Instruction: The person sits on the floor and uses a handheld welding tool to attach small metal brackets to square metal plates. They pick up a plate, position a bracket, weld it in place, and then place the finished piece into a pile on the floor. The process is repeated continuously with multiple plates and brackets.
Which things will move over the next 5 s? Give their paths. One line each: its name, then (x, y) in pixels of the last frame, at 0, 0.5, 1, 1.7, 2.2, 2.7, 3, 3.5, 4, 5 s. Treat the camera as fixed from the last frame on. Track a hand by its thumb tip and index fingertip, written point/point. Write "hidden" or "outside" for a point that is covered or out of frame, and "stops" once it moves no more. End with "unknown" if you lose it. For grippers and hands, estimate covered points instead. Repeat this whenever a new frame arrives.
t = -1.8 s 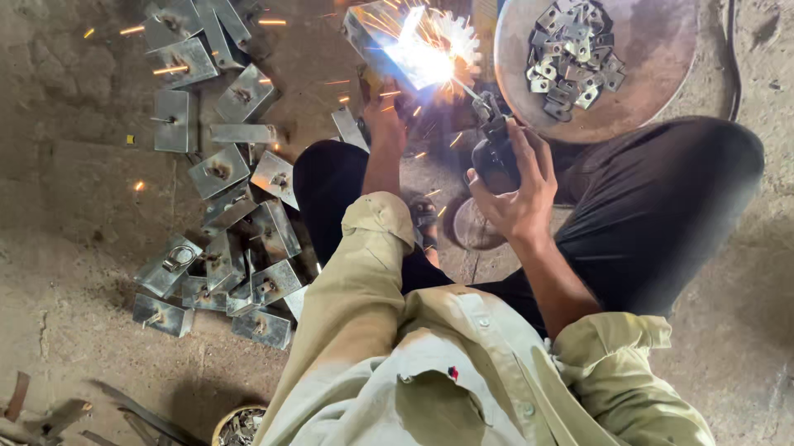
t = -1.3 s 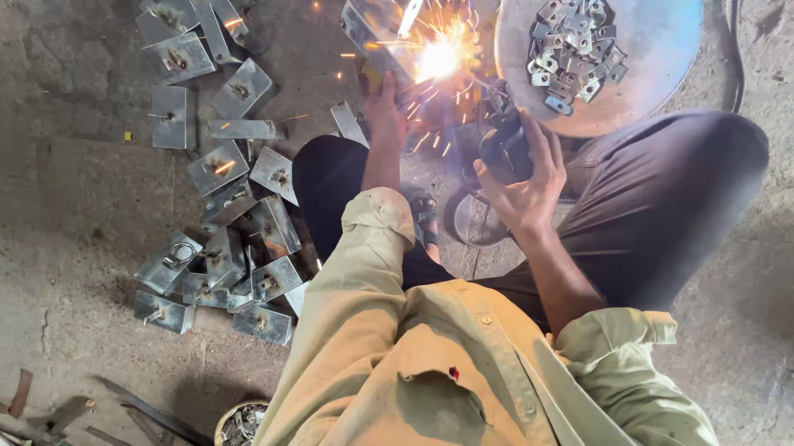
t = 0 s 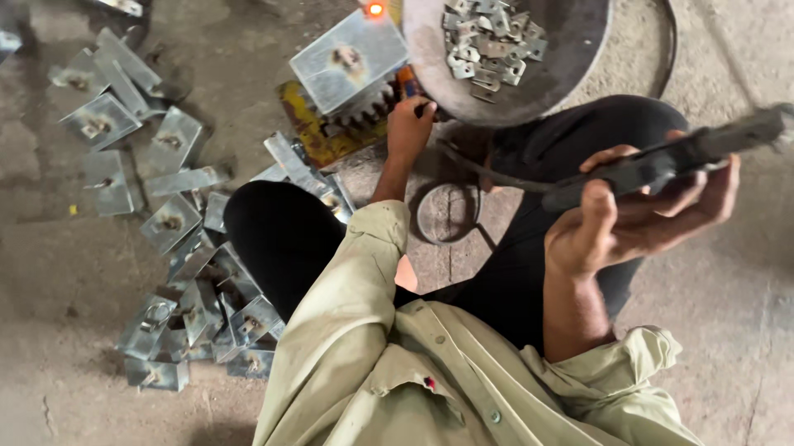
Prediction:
black welding electrode holder: (658, 165) (729, 139) (693, 140) (504, 185) (479, 182) (463, 196) (445, 196) (429, 194) (417, 195) (429, 184)
small metal bracket with hole: hidden hidden (482, 62) (316, 124) (324, 105) (319, 114) (323, 117) (326, 118) (330, 117) (340, 114)
left hand: (436, 102)/(432, 103) (491, 90)/(491, 76) (488, 86)/(486, 82) (312, 135)/(318, 130) (323, 116)/(316, 111) (321, 121)/(319, 119) (326, 124)/(327, 126) (325, 125)/(332, 127) (329, 125)/(332, 127) (342, 124)/(350, 126)
right hand: (611, 174)/(727, 158) (710, 142)/outside (683, 139)/(770, 130) (486, 189)/(559, 159) (450, 193)/(519, 150) (432, 207)/(494, 160) (410, 213)/(465, 166) (399, 215)/(441, 168) (393, 215)/(430, 171) (409, 204)/(442, 168)

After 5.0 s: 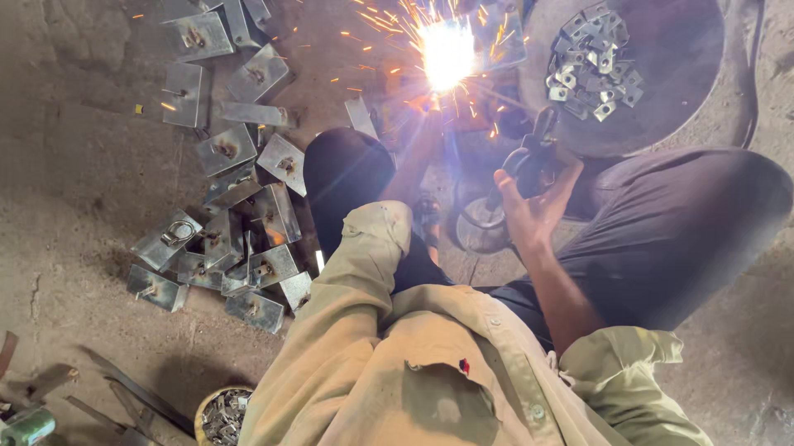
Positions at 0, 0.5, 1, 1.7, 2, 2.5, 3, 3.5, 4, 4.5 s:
black welding electrode holder: (528, 161) (544, 165) (542, 166) (558, 151) (598, 160) (558, 172) (559, 167) (549, 155) (499, 152) (491, 150)
rectangular galvanized metal plate: (478, 40) (478, 40) (478, 40) (478, 40) (478, 40) (479, 44) (460, 62) (420, 17) (401, 17) (402, 13)
small metal bracket with hole: (435, 91) (437, 93) (435, 95) (440, 94) (437, 95) (433, 96) (483, 110) hidden hidden hidden
left hand: (435, 99)/(439, 105) (435, 99)/(435, 103) (432, 94)/(432, 107) (435, 94)/(434, 102) (432, 96)/(430, 101) (419, 29)/(414, 29) (406, 79)/(419, 83) (419, 61)/(413, 51) (405, 73)/(395, 62) (415, 72)/(406, 60)
right hand: (502, 175)/(548, 149) (543, 153)/(537, 158) (538, 159)/(563, 141) (535, 157)/(586, 130) (628, 146)/(618, 136) (551, 152)/(585, 133) (556, 146)/(580, 131) (518, 148)/(568, 116) (463, 167)/(528, 114) (461, 164)/(521, 111)

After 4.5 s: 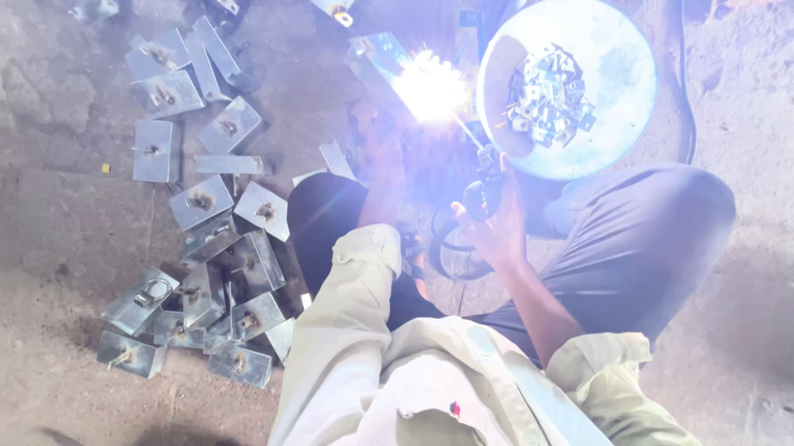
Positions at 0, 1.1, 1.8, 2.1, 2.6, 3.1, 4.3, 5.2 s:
black welding electrode holder: (485, 192) (490, 184) (491, 185) (491, 184) (525, 183) (524, 195) (523, 206) (510, 187)
left hand: (398, 120)/(388, 109) (398, 116)/(396, 110) (399, 117)/(394, 106) (398, 118)/(392, 112) (391, 126)/(385, 124) (402, 114)/(396, 110) (295, 324)/(292, 321) (361, 261)/(344, 252)
right hand: (457, 208)/(509, 155) (463, 200)/(510, 148) (467, 200)/(513, 147) (466, 198)/(513, 146) (486, 188)/(539, 153) (499, 184)/(540, 160) (523, 190)/(539, 150) (503, 179)/(522, 144)

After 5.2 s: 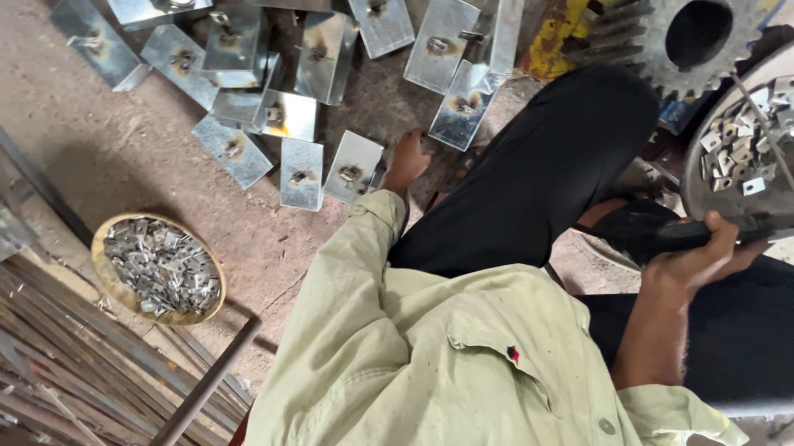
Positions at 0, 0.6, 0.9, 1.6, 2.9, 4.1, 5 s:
black welding electrode holder: (701, 233) (727, 226) (750, 237) outside outside outside (786, 194)
rectangular galvanized metal plate: (462, 107) (462, 107) (464, 101) (408, 62) (790, 23) outside outside
small metal bracket with hole: hidden hidden hidden hidden hidden (711, 111) (694, 27)
left hand: (432, 150)/(423, 127) (484, 133)/(445, 105) (482, 144)/(442, 108) (412, 94)/(407, 91) (781, 53)/outside (715, 120)/(718, 103) (693, 34)/(676, 36)
right hand: (714, 224)/(765, 206) (721, 215)/(768, 200) (741, 227)/(785, 215) outside outside outside (748, 184)/outside

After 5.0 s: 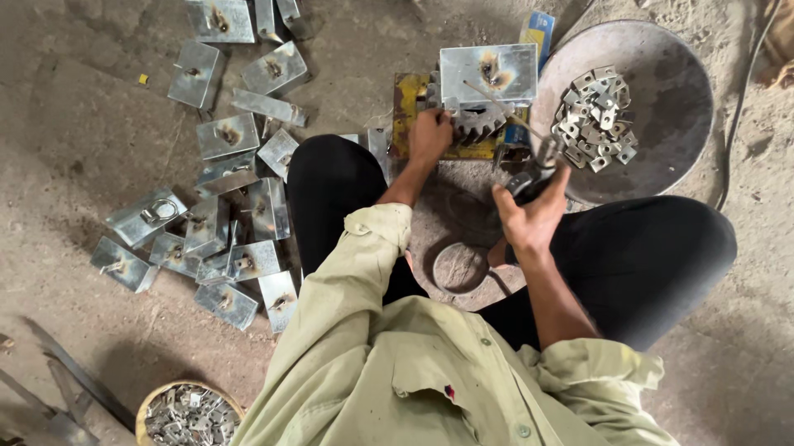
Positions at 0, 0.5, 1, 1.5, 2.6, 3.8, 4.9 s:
right hand: (505, 186)/(541, 161) (493, 190)/(555, 158) (505, 177)/(497, 184) (497, 187)/(533, 162) (496, 184)/(530, 159) (491, 188)/(541, 155) (491, 183)/(532, 155)

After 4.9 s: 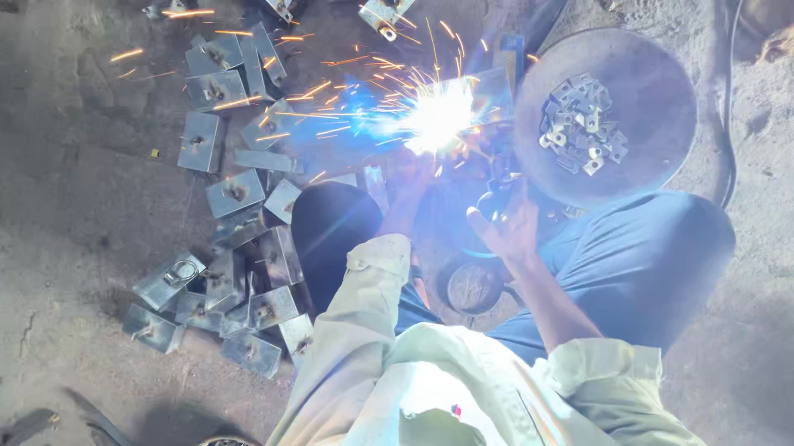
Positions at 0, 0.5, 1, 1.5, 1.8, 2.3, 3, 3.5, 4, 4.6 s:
black welding electrode holder: (499, 198) (545, 188) (547, 191) (547, 195) (544, 182) (506, 187) (501, 184) (499, 190) (497, 189) (531, 180)
rectangular galvanized metal plate: (466, 102) (466, 102) (442, 122) (450, 113) (424, 98) (410, 96) (408, 93) (412, 100) stops
small metal bracket with hole: hidden (433, 142) (444, 167) hidden hidden hidden hidden hidden hidden hidden
left hand: (427, 143)/(424, 150) (423, 132)/(414, 136) (392, 118)/(395, 125) (416, 130)/(423, 136) (414, 129)/(415, 123) (405, 126)/(404, 122) (408, 134)/(407, 130) (415, 132)/(417, 129) (407, 134)/(410, 132) (410, 130)/(411, 127)
right hand: (475, 206)/(509, 174) (517, 190)/(556, 167) (529, 184)/(567, 165) (529, 185)/(569, 163) (519, 185)/(554, 169) (479, 208)/(500, 176) (474, 201)/(510, 166) (472, 200)/(502, 173) (471, 204)/(503, 174) (507, 182)/(542, 161)

